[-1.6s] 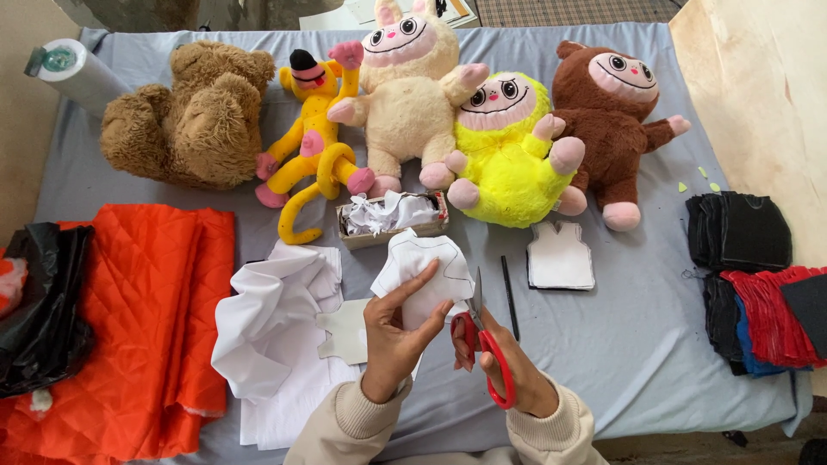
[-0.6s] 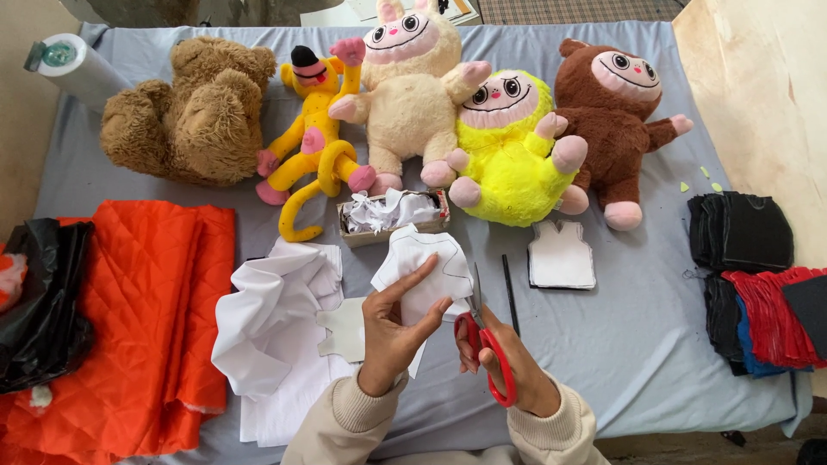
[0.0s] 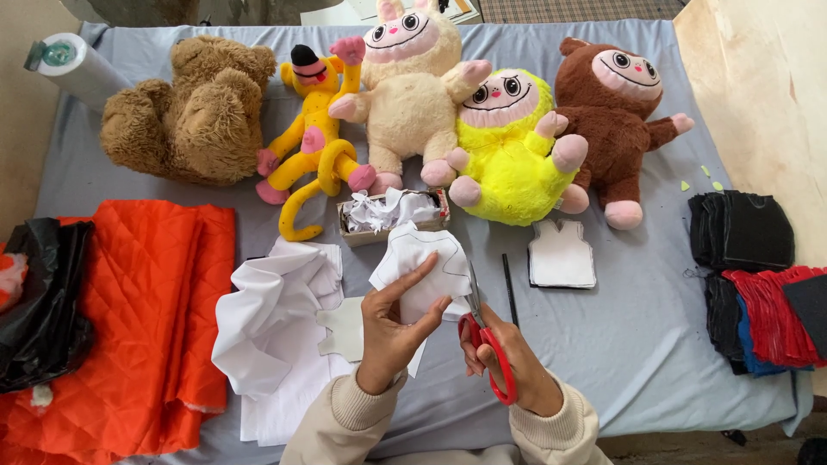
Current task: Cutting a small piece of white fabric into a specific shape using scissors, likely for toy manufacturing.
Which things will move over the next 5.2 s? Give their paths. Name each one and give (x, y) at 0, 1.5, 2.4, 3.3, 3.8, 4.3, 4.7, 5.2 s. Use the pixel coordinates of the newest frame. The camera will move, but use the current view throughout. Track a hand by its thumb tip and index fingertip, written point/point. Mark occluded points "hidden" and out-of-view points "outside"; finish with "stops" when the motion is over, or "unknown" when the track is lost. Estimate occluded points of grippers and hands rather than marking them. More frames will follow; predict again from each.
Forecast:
red-handled scissors: (481, 327) (470, 317) (464, 334) (473, 328) stops
left hand: (451, 300)/(436, 259) (404, 275)/(406, 245) (438, 285)/(423, 253) (450, 294)/(440, 263) (450, 295)/(439, 262) (449, 293)/(438, 260) (449, 294)/(438, 260) (445, 294)/(432, 254)
right hand: (483, 349)/(448, 322) (473, 318)/(461, 334) (469, 352)/(431, 311) (476, 345)/(438, 305) (473, 348)/(444, 326) (473, 348)/(442, 321) (471, 346)/(444, 326) (467, 346)/(463, 345)

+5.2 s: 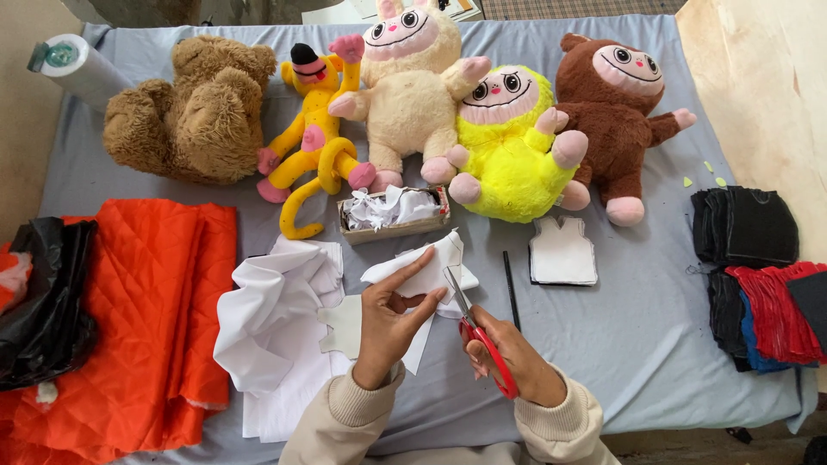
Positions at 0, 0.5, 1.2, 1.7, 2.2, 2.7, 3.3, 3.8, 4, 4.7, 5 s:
left hand: (444, 290)/(432, 250) (445, 289)/(432, 247) (443, 287)/(432, 245) (443, 286)/(432, 245) (442, 286)/(429, 245) (449, 296)/(437, 251) (453, 301)/(441, 254) (455, 300)/(440, 252) (454, 297)/(439, 252) (422, 284)/(422, 258) (426, 283)/(415, 254)
right hand: (467, 342)/(463, 341) (471, 341)/(468, 345) (472, 341)/(474, 346) (472, 341)/(473, 348) (468, 341)/(455, 340) (468, 344)/(441, 314) (470, 342)/(438, 314) (460, 338)/(442, 320) (469, 342)/(442, 317) (462, 337)/(444, 306) (461, 334)/(445, 315)

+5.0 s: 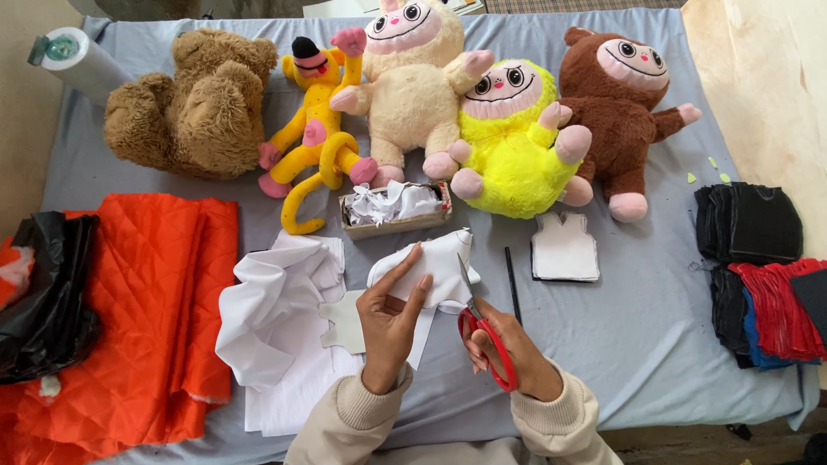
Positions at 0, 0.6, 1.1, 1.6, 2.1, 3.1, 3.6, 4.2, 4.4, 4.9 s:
red-handled scissors: (476, 315) (475, 316) (479, 314) (482, 318) (482, 318) (480, 320) (486, 329) stops
small white fabric piece with traced outline: (429, 269) (430, 268) (433, 272) (436, 269) (436, 273) (442, 281) stops
left hand: (427, 280)/(416, 251) (431, 281)/(416, 250) (422, 282)/(410, 255) (420, 286)/(414, 268) (421, 296)/(416, 271) (439, 303)/(446, 278) (451, 284)/(444, 259) (458, 288)/(446, 257) stops
right hand: (463, 331)/(446, 312) (462, 335)/(444, 305) (466, 331)/(446, 304) (482, 327)/(452, 302) (485, 326)/(473, 334) (481, 334)/(466, 337) (480, 341)/(456, 335) (481, 341)/(462, 337) (482, 341)/(464, 338) (475, 335)/(466, 338)

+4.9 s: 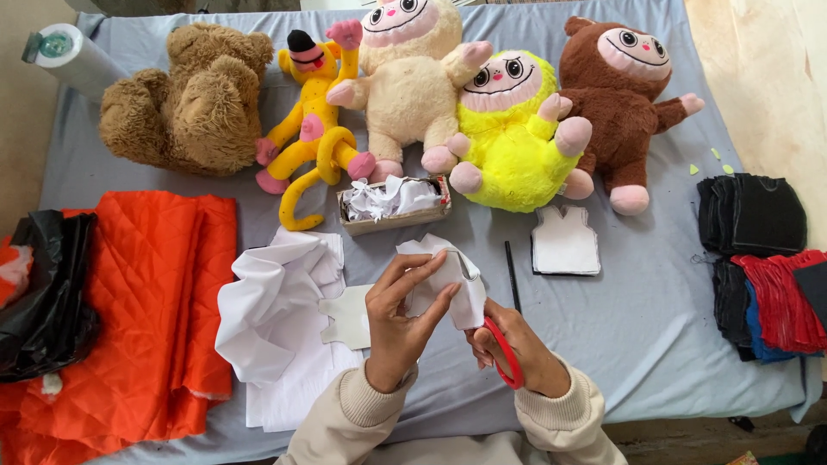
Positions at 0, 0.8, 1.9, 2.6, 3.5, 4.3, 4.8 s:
small white fabric piece with traced outline: (445, 279) (445, 279) (444, 277) (447, 283) (444, 279) (428, 281) (428, 279)
left hand: (456, 284)/(442, 253) (458, 284)/(444, 253) (451, 282)/(441, 247) (460, 292)/(451, 254) (448, 277)/(445, 247) (446, 272)/(438, 224) (442, 268)/(435, 217)

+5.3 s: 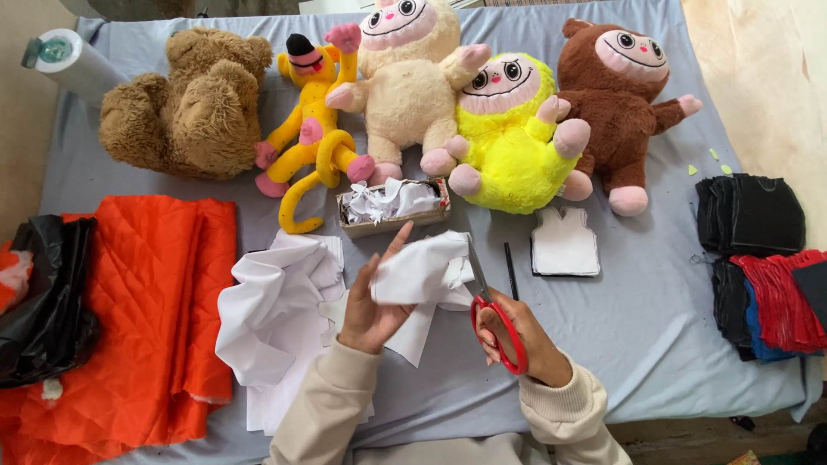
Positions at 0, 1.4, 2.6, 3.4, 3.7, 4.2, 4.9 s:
red-handled scissors: (486, 302) (472, 320) (478, 312) stops
small white fabric piece with traced outline: (420, 269) (418, 254) (426, 257) (428, 251) (428, 251) (428, 251) (436, 253)
left hand: (375, 253)/(410, 221) (440, 265)/(413, 234) (456, 276)/(432, 240) (452, 278)/(434, 236) (454, 278)/(432, 237) (454, 278)/(430, 236) (459, 286)/(436, 239)
right hand: (478, 306)/(474, 326) (477, 337)/(435, 311) (478, 331)/(446, 283) (478, 333)/(457, 322) (476, 333)/(464, 329) (470, 328)/(458, 323) (482, 335)/(447, 282)

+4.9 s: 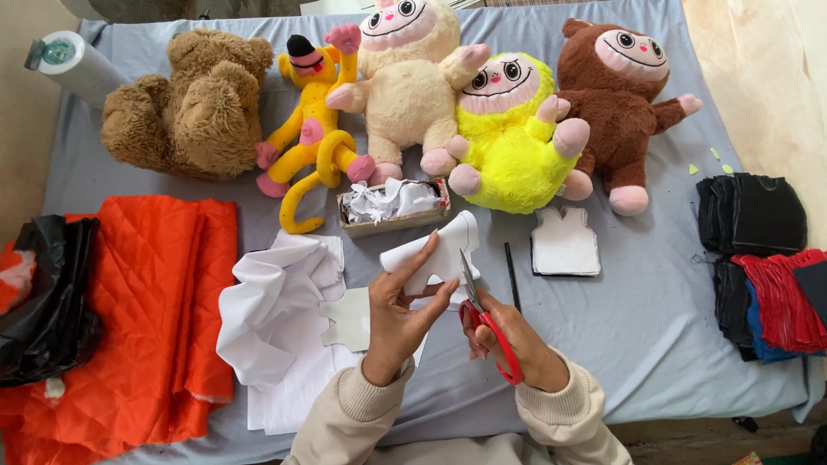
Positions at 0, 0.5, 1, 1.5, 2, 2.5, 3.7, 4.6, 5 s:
left hand: (458, 284)/(435, 237) (461, 287)/(438, 239) (462, 284)/(436, 240) (438, 274)/(442, 253) (447, 277)/(429, 245) (451, 278)/(429, 245) (460, 283)/(434, 253) (460, 283)/(436, 244) (461, 284)/(439, 243)
right hand: (481, 333)/(446, 280) (481, 330)/(446, 277) (479, 329)/(444, 283) (473, 329)/(443, 288) (472, 327)/(442, 287) (480, 330)/(440, 298) (461, 333)/(433, 304) (480, 316)/(442, 312) (478, 311)/(444, 304)

